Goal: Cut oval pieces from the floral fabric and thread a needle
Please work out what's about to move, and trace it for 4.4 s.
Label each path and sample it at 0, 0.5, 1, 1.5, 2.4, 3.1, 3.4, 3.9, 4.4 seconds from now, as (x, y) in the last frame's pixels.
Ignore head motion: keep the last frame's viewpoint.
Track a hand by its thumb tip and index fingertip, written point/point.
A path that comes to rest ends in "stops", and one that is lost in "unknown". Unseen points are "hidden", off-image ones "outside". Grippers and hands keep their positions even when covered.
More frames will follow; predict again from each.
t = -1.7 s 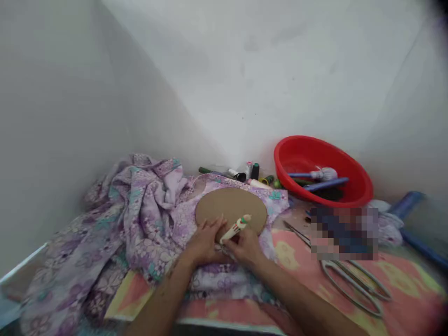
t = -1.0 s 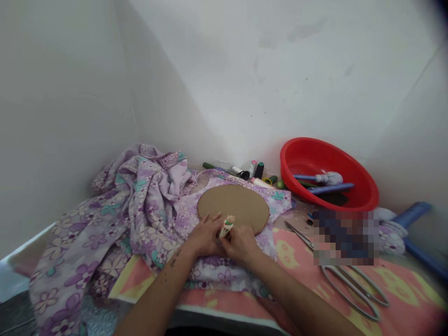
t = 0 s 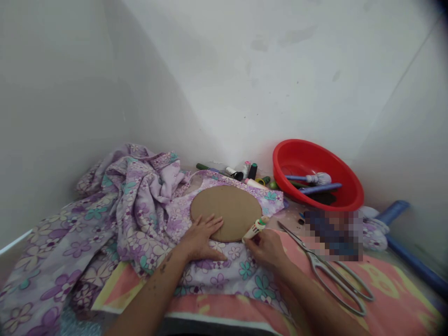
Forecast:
cream multicolor pen: (254, 229) (237, 228) (223, 227) (252, 227) (231, 223) (255, 232) (260, 227) (261, 227) (253, 230)
right hand: (250, 237)/(252, 243) (230, 238)/(230, 241) (221, 237)/(221, 235) (247, 237)/(249, 241) (229, 236)/(229, 235) (244, 241)/(246, 246) (247, 234)/(248, 235) (250, 233)/(252, 231) (242, 240)/(241, 239)

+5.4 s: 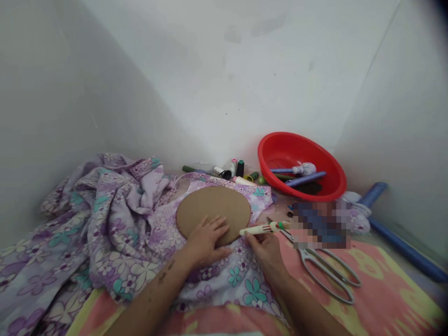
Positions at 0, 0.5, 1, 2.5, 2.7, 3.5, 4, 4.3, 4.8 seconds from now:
cream multicolor pen: (265, 229) (255, 228) (246, 228) (242, 226) (243, 223) (254, 217) (252, 217) (257, 212) (261, 210)
left hand: (231, 255)/(231, 227) (237, 262)/(237, 225) (236, 261)/(236, 225) (237, 260)/(237, 226) (237, 262)/(236, 227) (237, 261)/(236, 226) (237, 261)/(236, 227) (237, 261)/(238, 227) (238, 260)/(244, 238)

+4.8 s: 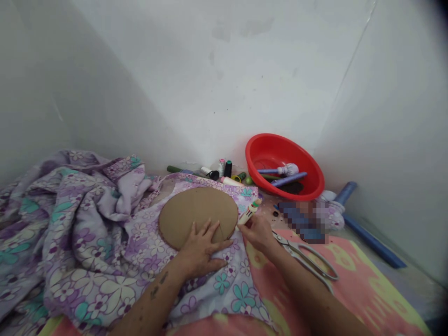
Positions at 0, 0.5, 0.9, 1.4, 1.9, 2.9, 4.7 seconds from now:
cream multicolor pen: (249, 212) (253, 208) (246, 213) (254, 207) (255, 201) (307, 184) (293, 190)
oval cardboard template: (199, 219) (199, 219) (199, 219) (199, 219) (199, 219) (199, 219) (204, 191)
right hand: (243, 224)/(243, 228) (245, 218)/(246, 221) (242, 224)/(242, 224) (246, 218)/(247, 220) (249, 211)/(250, 210) (305, 189)/(308, 191) (240, 189)/(238, 186)

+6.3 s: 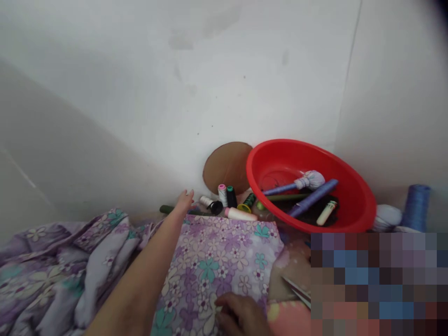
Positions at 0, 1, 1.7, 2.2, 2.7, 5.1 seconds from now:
purple floral fabric: (171, 275) (171, 275) (171, 275) outside outside outside
pink and yellow patterned mat: (290, 322) (290, 322) (290, 322) (290, 322) outside hidden
left hand: (194, 191)/(193, 190) outside outside outside outside unknown

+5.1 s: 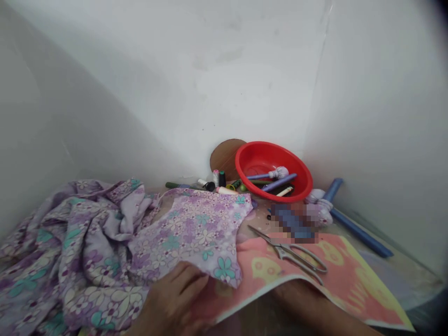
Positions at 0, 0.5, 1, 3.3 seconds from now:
large metal scissors: (286, 252) (281, 250) (281, 249) (252, 241)
purple floral fabric: (140, 254) (142, 249) (145, 246) (167, 223)
left hand: (203, 318)/(210, 288) (223, 305)/(233, 282) (241, 244)/(235, 241) (232, 231)/(233, 232)

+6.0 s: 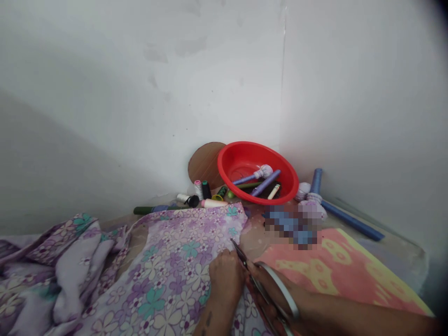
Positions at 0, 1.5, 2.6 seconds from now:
large metal scissors: (254, 276) (249, 269) hidden
right hand: (250, 260)/(252, 286) (242, 255)/(245, 279) unknown

